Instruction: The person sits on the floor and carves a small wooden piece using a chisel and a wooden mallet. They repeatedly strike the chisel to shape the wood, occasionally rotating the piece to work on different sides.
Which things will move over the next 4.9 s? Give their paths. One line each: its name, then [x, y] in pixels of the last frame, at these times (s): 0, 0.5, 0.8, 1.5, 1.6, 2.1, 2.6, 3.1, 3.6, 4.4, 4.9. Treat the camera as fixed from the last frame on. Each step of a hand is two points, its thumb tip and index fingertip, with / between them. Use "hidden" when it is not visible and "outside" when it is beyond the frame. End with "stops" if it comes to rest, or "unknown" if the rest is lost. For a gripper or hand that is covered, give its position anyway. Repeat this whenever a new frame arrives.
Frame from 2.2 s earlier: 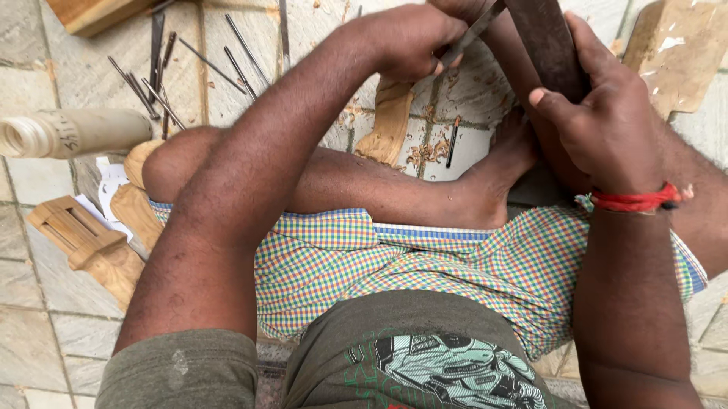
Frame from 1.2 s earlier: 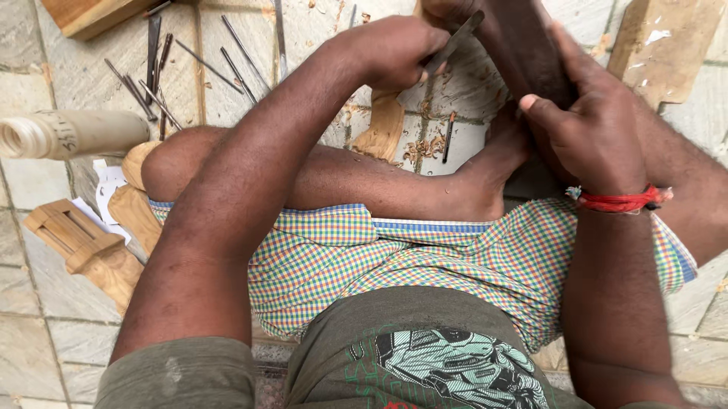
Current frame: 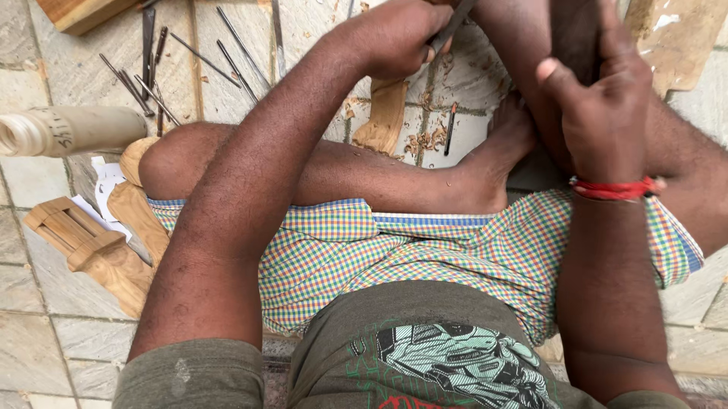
dark wooden bar mallet: [576, 51] [548, 52] [548, 55] [587, 63] [590, 58] [540, 34] [570, 35] [534, 34] [529, 45] [599, 53] [585, 71]
wide flat metal chisel: [447, 31] [454, 26] [457, 30] [454, 31] [456, 32] [473, 33] [466, 37] [481, 45] [487, 61] [243, 46] [309, 27]
left hand: [429, 50]/[440, 43] [433, 44]/[439, 35] [429, 47]/[434, 39] [431, 34]/[439, 31] [430, 37]/[440, 37] [436, 51]/[461, 40] [434, 54]/[458, 39] [427, 47]/[453, 45] [432, 61]/[449, 61] [292, 44]/[291, 40] [258, 71]/[245, 71]
right hand: [536, 74]/[572, 1] [524, 81]/outside [525, 88]/[558, 6] [554, 78]/[612, 11] [554, 78]/[612, 13] [525, 99]/[577, 20] [532, 98]/[598, 22] [517, 108]/[574, 32] [513, 120]/[572, 52] [565, 102]/[576, 62] [560, 105]/[567, 76]

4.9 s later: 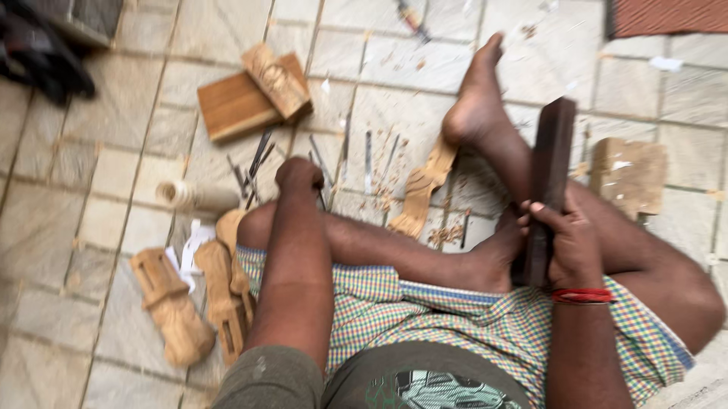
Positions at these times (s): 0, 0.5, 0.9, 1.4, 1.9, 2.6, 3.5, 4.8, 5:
dark wooden bar mallet: [548, 187] [534, 184] [527, 187] [520, 194] [513, 183] [526, 126] [523, 141] [548, 159] [523, 172]
thin dark metal chisel: hidden [418, 143] [434, 142] [427, 123] [436, 126] [449, 130] [451, 134] [458, 147] [457, 151]
left hand: [321, 185]/[311, 185] [419, 148]/[418, 138] [436, 154]/[434, 148] [432, 143]/[432, 127] [437, 144]/[438, 130] [442, 151]/[449, 135] [438, 152]/[448, 145] [447, 163]/[449, 164] [448, 165]/[451, 164]
right hand: [535, 208]/[538, 191] [519, 206]/[531, 175] [510, 212]/[535, 171] [502, 217]/[527, 170] [502, 212]/[540, 169] [511, 178]/[543, 124] [514, 177]/[539, 125] [519, 201]/[554, 154] [509, 212]/[544, 157]

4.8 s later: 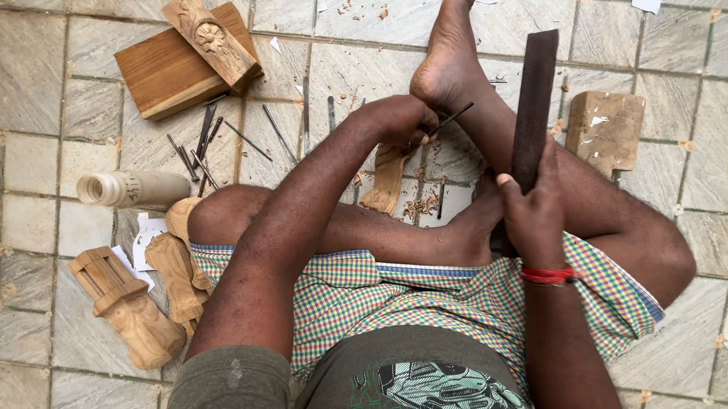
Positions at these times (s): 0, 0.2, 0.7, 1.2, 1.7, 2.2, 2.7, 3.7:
dark wooden bar mallet: [529, 136] [505, 150] [491, 169] [515, 166] [510, 171] [486, 174] [510, 174] [482, 173]
thin dark metal chisel: [441, 125] [440, 129] [443, 134] [447, 136] [444, 142] [438, 143] [440, 141] [430, 144]
left hand: [425, 145]/[427, 146] [427, 146]/[429, 146] [426, 152]/[430, 148] [425, 153]/[431, 152] [419, 155]/[428, 154] [422, 156]/[427, 154] [419, 156]/[424, 156] [411, 156]/[419, 157]
right hand: [501, 180]/[534, 131] [491, 191]/[525, 135] [480, 201]/[519, 150] [483, 202]/[529, 153] [484, 205]/[532, 162] [470, 213]/[513, 167] [472, 208]/[522, 166] [465, 212]/[507, 164]

